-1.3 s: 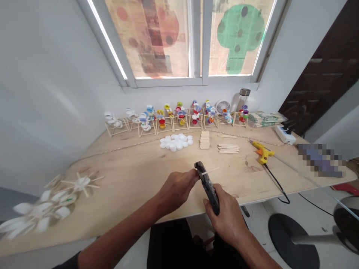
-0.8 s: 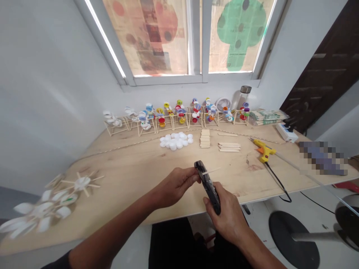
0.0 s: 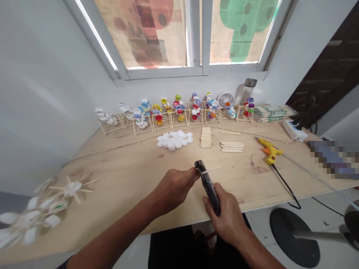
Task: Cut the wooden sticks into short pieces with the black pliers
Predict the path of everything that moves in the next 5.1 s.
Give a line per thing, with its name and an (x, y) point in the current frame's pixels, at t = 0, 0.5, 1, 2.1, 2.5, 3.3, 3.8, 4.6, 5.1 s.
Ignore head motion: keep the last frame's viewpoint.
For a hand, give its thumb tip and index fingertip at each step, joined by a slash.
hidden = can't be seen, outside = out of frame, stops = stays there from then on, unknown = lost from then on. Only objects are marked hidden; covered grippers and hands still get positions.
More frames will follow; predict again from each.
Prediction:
black pliers: (208, 187) (207, 176) (208, 185) (207, 183) (208, 185) (207, 189) (205, 176) (208, 181) (208, 175)
thin wooden stick: (209, 170) (208, 159) (207, 169) (207, 165) (207, 170) (209, 172) (205, 159) (210, 165) (207, 158)
left hand: (197, 179)/(196, 184) (197, 168)/(198, 167) (197, 177)/(198, 182) (197, 175)/(196, 180) (197, 178)/(196, 184) (198, 179)/(199, 188) (196, 167)/(196, 169) (200, 169)/(202, 178) (198, 167)/(197, 170)
right hand: (206, 200)/(210, 201) (206, 189)/(210, 191) (207, 199)/(208, 198) (206, 197)/(209, 196) (207, 199)/(207, 194) (206, 201)/(206, 196) (204, 188)/(208, 191) (207, 195)/(208, 194) (206, 188)/(209, 191)

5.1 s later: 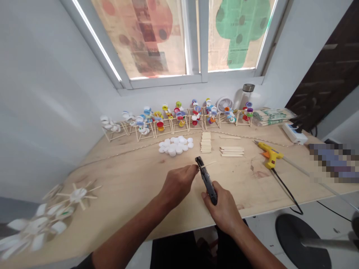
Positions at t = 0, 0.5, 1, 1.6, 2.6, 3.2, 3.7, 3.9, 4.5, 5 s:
black pliers: (207, 181) (207, 182) (208, 180) (209, 175) (210, 173) (208, 172) (206, 171) (206, 171) (208, 174) (207, 170)
thin wooden stick: (206, 164) (206, 166) (206, 164) (207, 162) (209, 160) (207, 160) (207, 161) (206, 161) (208, 161) (208, 157)
left hand: (197, 173)/(197, 176) (198, 172)/(199, 182) (199, 171)/(200, 178) (200, 169)/(199, 172) (199, 166)/(198, 170) (198, 164)/(198, 168) (197, 163)/(197, 165) (196, 164)/(197, 164) (197, 163)/(199, 171) (198, 160)/(199, 168)
right hand: (205, 194)/(208, 197) (206, 196)/(208, 196) (206, 194)/(208, 195) (207, 190)/(208, 193) (206, 187)/(208, 189) (205, 184)/(207, 187) (205, 183)/(206, 185) (204, 183)/(205, 185) (205, 189)/(206, 187) (206, 184)/(207, 185)

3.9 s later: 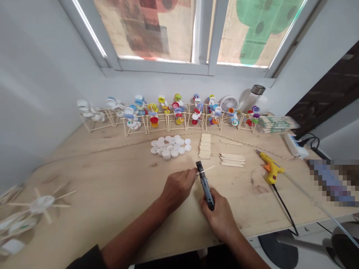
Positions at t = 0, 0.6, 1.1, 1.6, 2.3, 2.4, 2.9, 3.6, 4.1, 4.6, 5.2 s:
black pliers: (205, 185) (208, 192) (207, 185) (215, 185) (214, 195) (216, 195) (232, 195) (233, 194) (237, 197) (237, 198) (239, 199)
thin wooden stick: (205, 170) (209, 175) (209, 168) (222, 168) (222, 168) (222, 168) hidden hidden hidden hidden hidden
short wooden stick piece: hidden hidden hidden (200, 175) (207, 182) (206, 181) hidden hidden hidden hidden (215, 159)
left hand: (196, 178)/(196, 176) (199, 183)/(200, 191) (200, 177)/(200, 185) (201, 177)/(201, 182) (207, 187)/(206, 191) (205, 183)/(204, 187) (207, 154)/(207, 155) (208, 152)/(211, 153) (220, 166)/(219, 165) (207, 156)/(206, 155) (216, 162)/(215, 161)
right hand: (203, 201)/(203, 202) (205, 211)/(205, 207) (205, 202)/(206, 203) (207, 199)/(207, 202) (211, 212)/(212, 215) (212, 211)/(212, 214) (225, 203)/(221, 203) (225, 202)/(221, 203) (229, 204)/(224, 203) stops

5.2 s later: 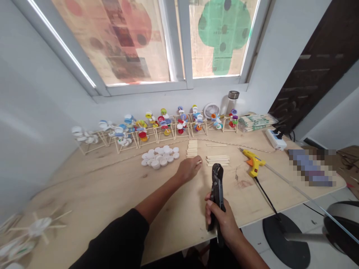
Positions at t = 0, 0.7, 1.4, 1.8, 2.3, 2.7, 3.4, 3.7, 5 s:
black pliers: (217, 193) (218, 193) (220, 192) (220, 187) (215, 192) (211, 196) (212, 197) (214, 195) (210, 201)
thin wooden stick: hidden (211, 167) (203, 177) (204, 200) (197, 212) (193, 219) (196, 215) (197, 212) (181, 196)
short wooden stick piece: (200, 161) (198, 171) (195, 183) (194, 206) (187, 209) (191, 212) (195, 215) (196, 212) hidden
left hand: (200, 164)/(200, 164) (210, 168)/(209, 166) (201, 186)/(198, 190) (203, 210)/(199, 213) (188, 212)/(194, 211) (194, 215)/(200, 223) (197, 215)/(201, 227) (198, 216)/(202, 226) (178, 206)/(180, 216)
right hand: (208, 200)/(207, 199) (209, 200)/(208, 200) (210, 199)/(209, 196) (207, 195)/(208, 195) (202, 202)/(204, 201) (197, 209)/(199, 209) (198, 209)/(201, 210) (200, 206)/(202, 207) (199, 218)/(200, 208)

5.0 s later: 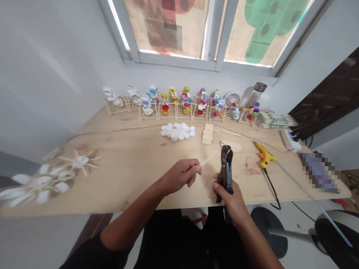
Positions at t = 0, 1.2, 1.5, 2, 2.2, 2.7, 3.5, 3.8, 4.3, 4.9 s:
black pliers: (226, 173) (213, 175) (213, 175) (212, 175) (211, 174) (209, 171) (208, 167) stops
thin wooden stick: (206, 161) (213, 159) (212, 159) (212, 160) (212, 160) (211, 157) (210, 153) stops
short wooden stick piece: hidden (205, 161) (205, 161) (205, 162) (204, 160) (202, 158) hidden hidden (196, 147) (199, 150)
left hand: (201, 169)/(200, 177) (204, 164)/(196, 171) (204, 164)/(196, 171) (202, 163)/(196, 171) (202, 163)/(196, 170) (201, 160)/(195, 167) (201, 155)/(196, 161) (202, 154)/(197, 160) (197, 150)/(197, 156) (206, 155)/(203, 157)
right hand: (215, 183)/(215, 178) (205, 189)/(204, 185) (205, 189)/(204, 185) (204, 189)/(204, 186) (205, 189)/(204, 186) (204, 185)/(205, 188) (204, 178)/(205, 183) stops

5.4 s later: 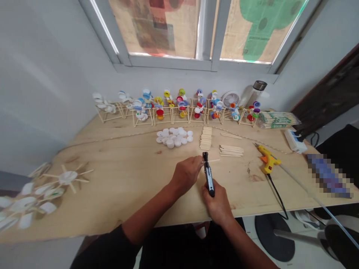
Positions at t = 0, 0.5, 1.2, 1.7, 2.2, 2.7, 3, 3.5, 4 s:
black pliers: (209, 175) (209, 178) (208, 185) (208, 188) (209, 194) (210, 197) (210, 196) (207, 190) (206, 178)
thin wooden stick: (210, 161) (209, 162) (210, 168) (209, 171) (211, 179) (213, 185) (213, 185) (211, 177) (208, 164)
left hand: (202, 164)/(202, 167) (200, 169)/(199, 168) (197, 172)/(197, 171) (197, 181)/(197, 182) (198, 190)/(197, 195) (200, 194)/(200, 202) (201, 193)/(197, 201) (201, 182)/(197, 191) (199, 169)/(197, 172)
right hand: (205, 188)/(204, 191) (203, 193)/(203, 194) (201, 204)/(201, 200) (206, 204)/(205, 198) (209, 208)/(208, 199) (211, 211)/(207, 198) (211, 210)/(208, 198) (208, 204)/(206, 200) (204, 192)/(203, 194)

